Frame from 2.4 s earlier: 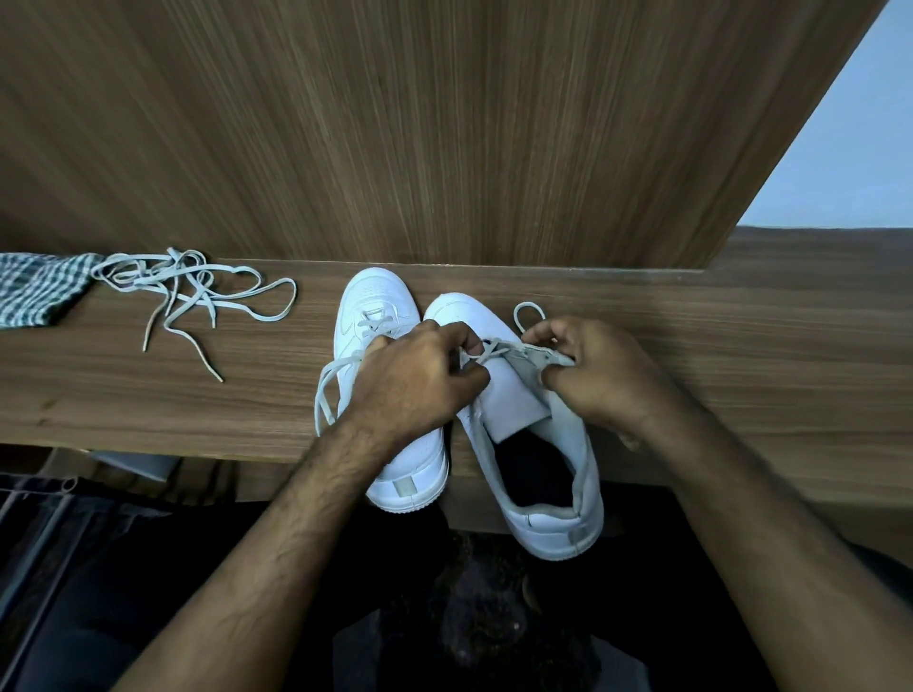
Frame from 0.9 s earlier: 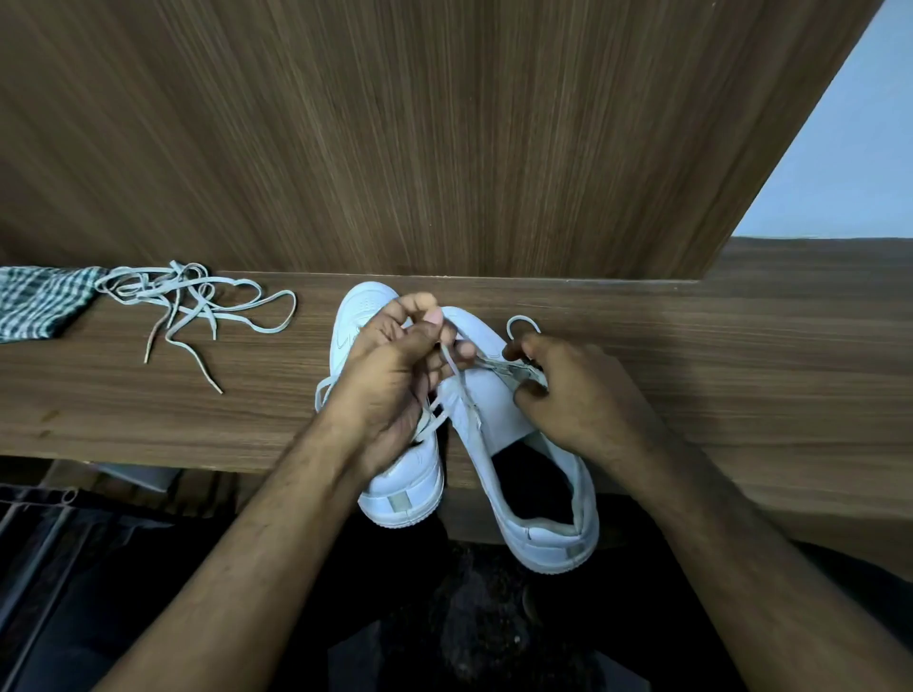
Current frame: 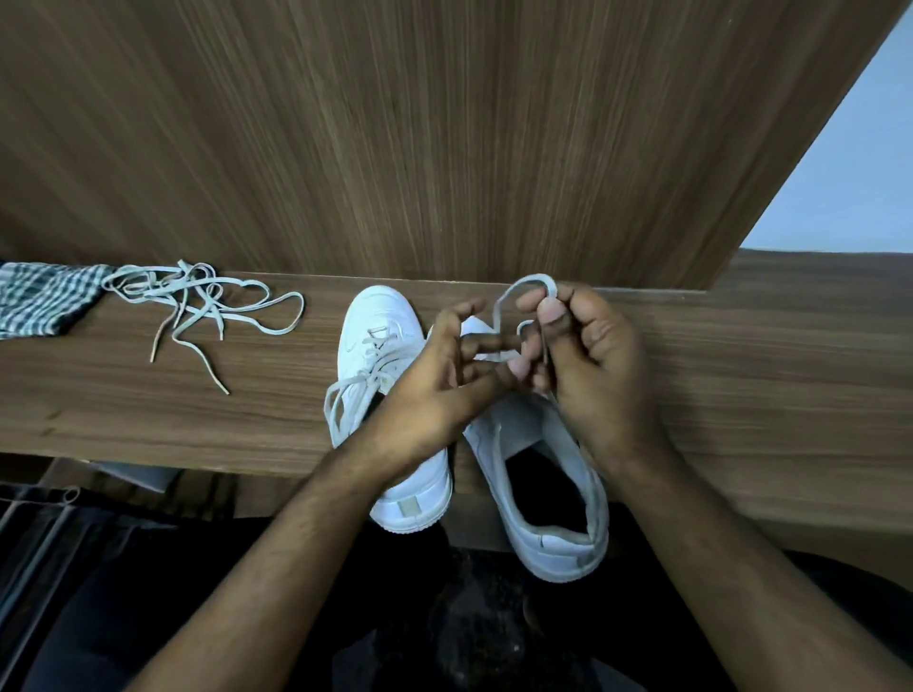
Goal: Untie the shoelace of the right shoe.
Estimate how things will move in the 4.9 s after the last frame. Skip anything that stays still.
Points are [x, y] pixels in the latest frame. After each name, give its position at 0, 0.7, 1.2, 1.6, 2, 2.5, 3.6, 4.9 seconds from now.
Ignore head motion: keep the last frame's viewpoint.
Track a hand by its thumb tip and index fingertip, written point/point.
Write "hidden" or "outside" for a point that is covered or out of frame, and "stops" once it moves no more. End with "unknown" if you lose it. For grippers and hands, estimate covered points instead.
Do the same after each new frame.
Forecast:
white sneaker: [528, 449] [526, 447] [520, 450] [540, 449] [535, 442] [534, 445] [538, 430] [538, 432]
white shoelace: [525, 293] [524, 361] [502, 324] [490, 356] [581, 341] [533, 369] [398, 383] [486, 366]
left hand: [522, 374]/[495, 313] [502, 352]/[501, 368] [473, 301]/[485, 299] [536, 404]/[522, 356] [502, 405]/[511, 355] [494, 389]/[508, 364] [372, 280]/[371, 301] [464, 365]/[457, 393]
right hand: [548, 299]/[517, 308] [532, 341]/[547, 365] [491, 350]/[488, 367] [528, 339]/[536, 352] [600, 353]/[575, 316] [532, 395]/[537, 364] [533, 363]/[538, 362] [534, 365]/[548, 359]

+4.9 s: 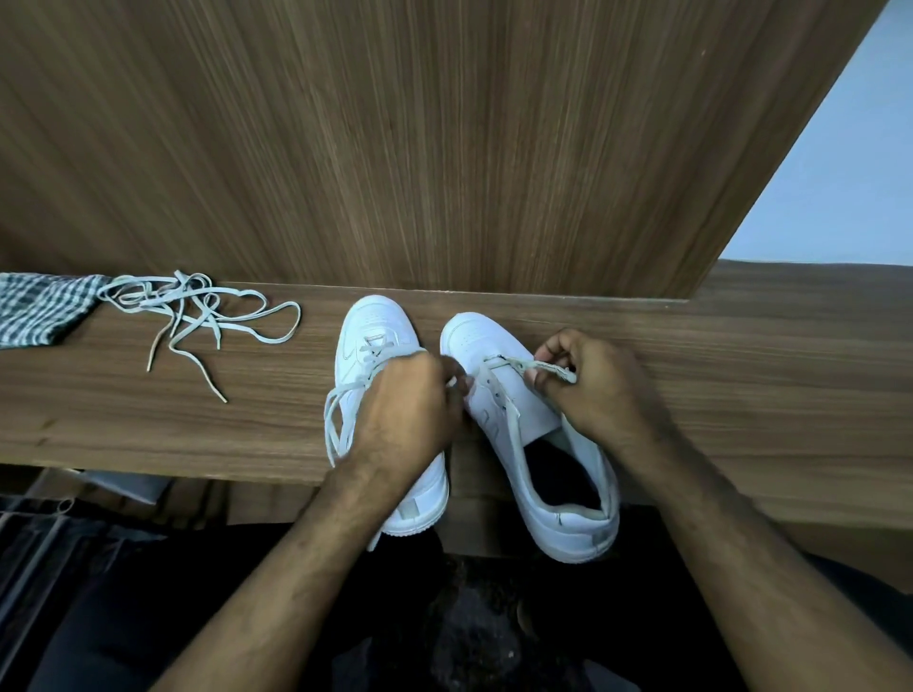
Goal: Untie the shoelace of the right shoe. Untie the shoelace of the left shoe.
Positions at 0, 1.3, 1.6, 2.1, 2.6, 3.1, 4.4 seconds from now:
white sneaker: [531, 435] [533, 425] [539, 432] [539, 432] [539, 432] [539, 432] [592, 393]
white shoelace: [482, 371] [451, 360] [453, 333] [512, 310] [642, 338] [675, 331] [675, 331]
left hand: [459, 371]/[454, 398] [457, 308]/[452, 342] [430, 262]/[445, 305] [498, 219]/[521, 276] [690, 245]/[681, 289] [591, 261]/[568, 322] [523, 267]/[564, 325]
right hand: [527, 371]/[540, 365] [527, 337]/[533, 353] [451, 345]/[429, 327] [596, 311]/[580, 318] [671, 315]/[681, 292] [567, 355]/[568, 342] [569, 352]/[591, 310]

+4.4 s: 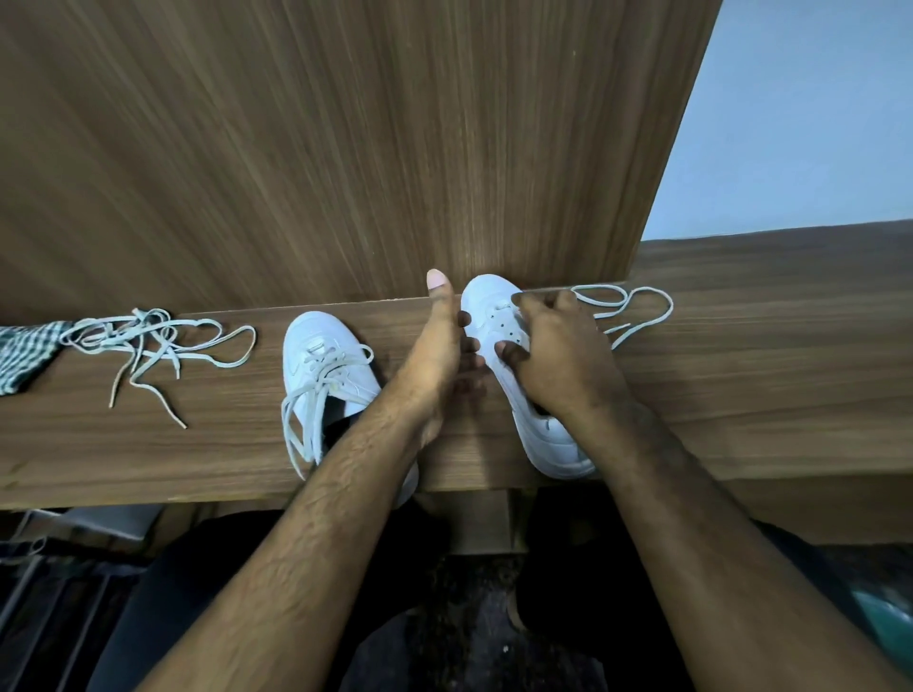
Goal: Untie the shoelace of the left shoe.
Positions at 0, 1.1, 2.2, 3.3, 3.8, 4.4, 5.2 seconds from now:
white sneaker: [521, 378] [506, 356] stops
white sneaker: [335, 399] [357, 418] [433, 425] [424, 426] [422, 424] [424, 425] [432, 426]
white shoelace: [314, 388] [323, 400] [415, 411] [418, 383] [404, 398] [417, 401] [415, 396]
left hand: [433, 267]/[487, 317] [247, 318]/[320, 375] [407, 396]/[405, 393] [369, 339]/[373, 367] [325, 335]/[324, 338] [403, 386]/[395, 413] [429, 411]/[419, 389]
right hand: [497, 342]/[516, 301] [318, 400]/[310, 373] [427, 380]/[400, 378] [439, 327]/[417, 301] [423, 413]/[420, 382] [436, 401]/[420, 383] [432, 396]/[437, 393]

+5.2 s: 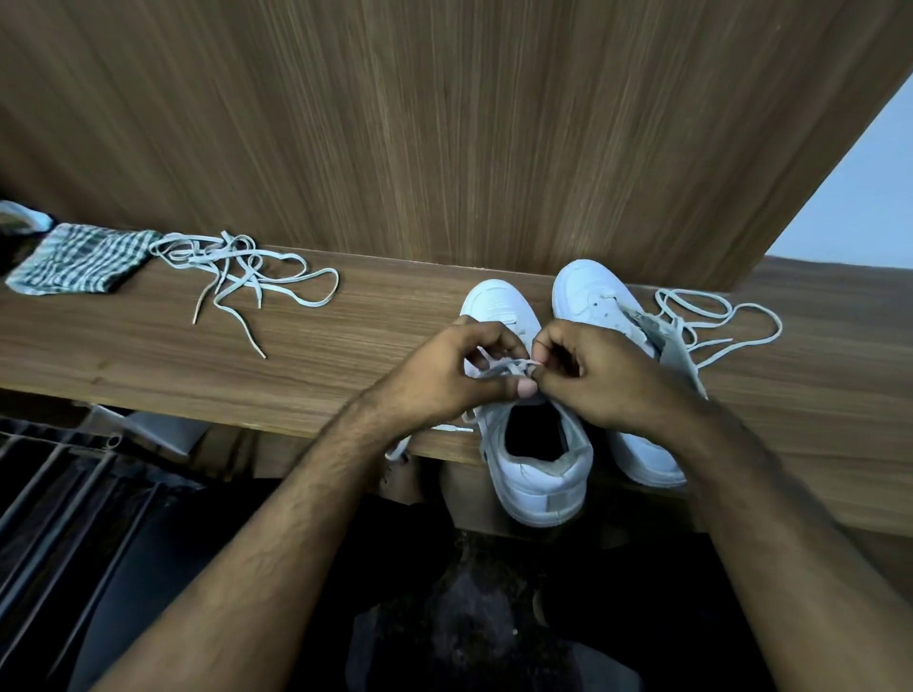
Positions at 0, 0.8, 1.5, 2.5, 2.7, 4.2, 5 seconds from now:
white shoelace: [505, 371] [483, 314] [510, 369] [510, 355] [500, 360] [516, 376] [502, 352]
left hand: [533, 389]/[522, 364] [415, 231]/[455, 249] [532, 392]/[513, 358] [508, 335]/[494, 351] [495, 305]/[487, 349] [489, 373]/[549, 328] [542, 340]/[522, 349]
right hand: [532, 374]/[540, 371] [584, 287]/[576, 273] [519, 381]/[521, 349] [553, 354]/[546, 354] [559, 346]/[551, 348] [560, 349]/[542, 344] [551, 351]/[539, 348]

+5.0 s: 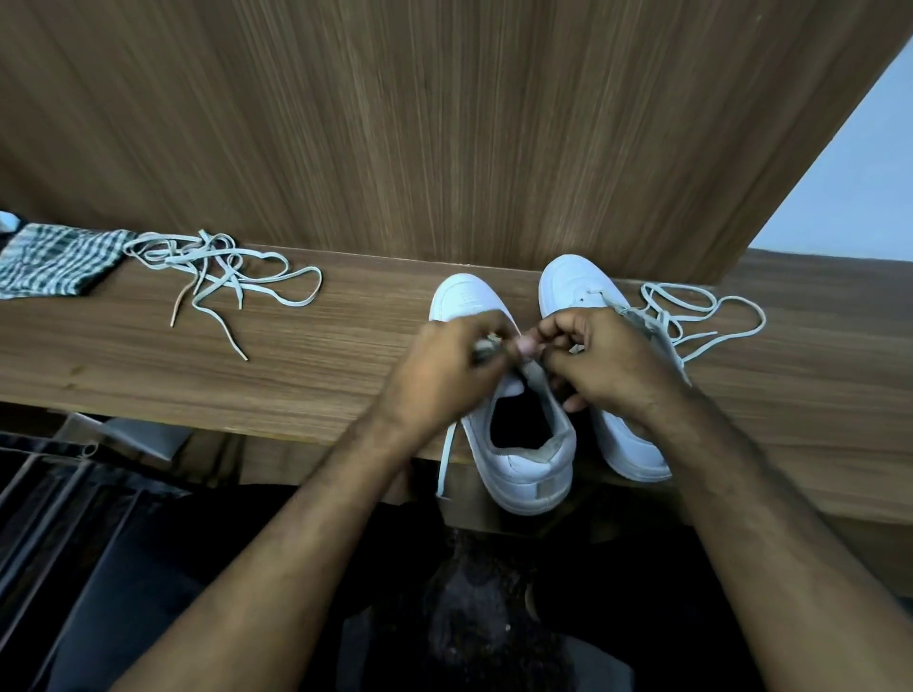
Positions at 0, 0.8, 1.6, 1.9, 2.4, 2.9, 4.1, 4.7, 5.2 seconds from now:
white sneaker: [506, 397] [505, 397] [483, 386] [482, 385] [482, 386] [481, 387] [482, 385] [488, 387] [501, 395]
white shoelace: [488, 350] [476, 360] [475, 345] [483, 331] [478, 343] [468, 351] [469, 340] [488, 333] [500, 340]
left hand: [529, 337]/[509, 346] [441, 348]/[458, 305] [463, 369]/[458, 363] [453, 369]/[459, 356] [443, 373]/[459, 358] [450, 371]/[461, 358] [463, 348]/[490, 323] [478, 322]/[459, 336] [502, 327]/[464, 362]
right hand: [538, 348]/[526, 345] [530, 364]/[497, 343] [482, 368]/[481, 350] [524, 288]/[505, 309] [493, 295]/[480, 318] [481, 322]/[472, 339] [490, 355]/[485, 340] [518, 344]/[519, 336] [525, 344]/[519, 337]

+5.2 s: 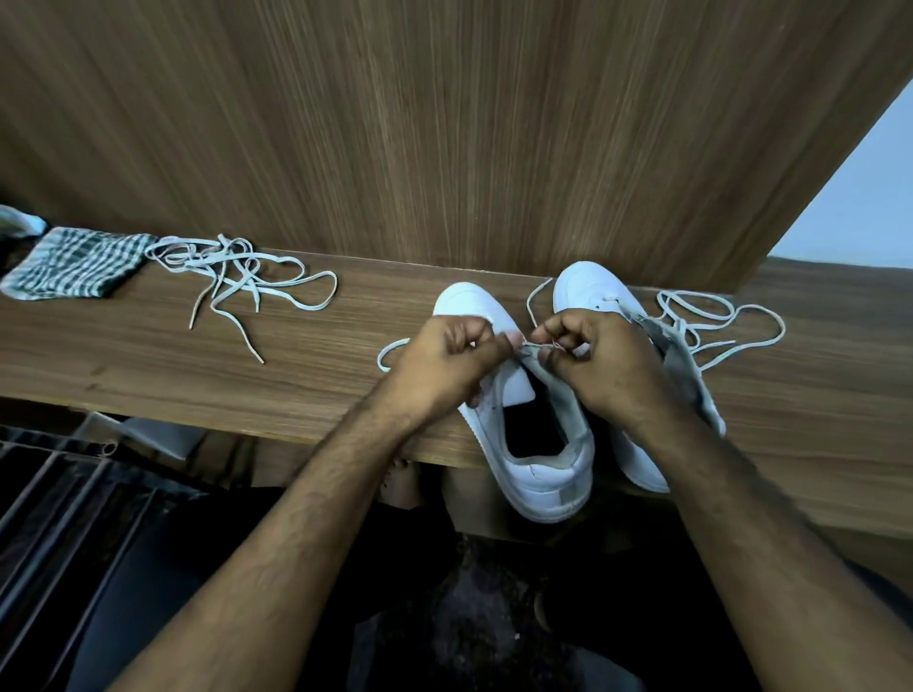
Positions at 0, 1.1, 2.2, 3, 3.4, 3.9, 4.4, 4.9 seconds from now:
white sneaker: [516, 402] [517, 402] [509, 404] [493, 399] [494, 399] [491, 399] [493, 401] [498, 401]
white shoelace: [516, 347] [483, 355] [505, 354] [490, 354] [495, 331] [483, 346] [486, 347] [459, 349]
left hand: [519, 334]/[481, 369] [480, 297]/[460, 324] [504, 385]/[483, 344] [446, 372]/[466, 361] [444, 375]/[466, 363] [446, 373]/[469, 355] [477, 362]/[491, 339] [417, 283]/[408, 323]
right hand: [541, 351]/[535, 344] [534, 354]/[530, 346] [549, 317]/[551, 315] [556, 279]/[542, 302] [527, 289]/[504, 317] [486, 361]/[518, 373] [502, 362]/[510, 354] [540, 355]/[530, 348]

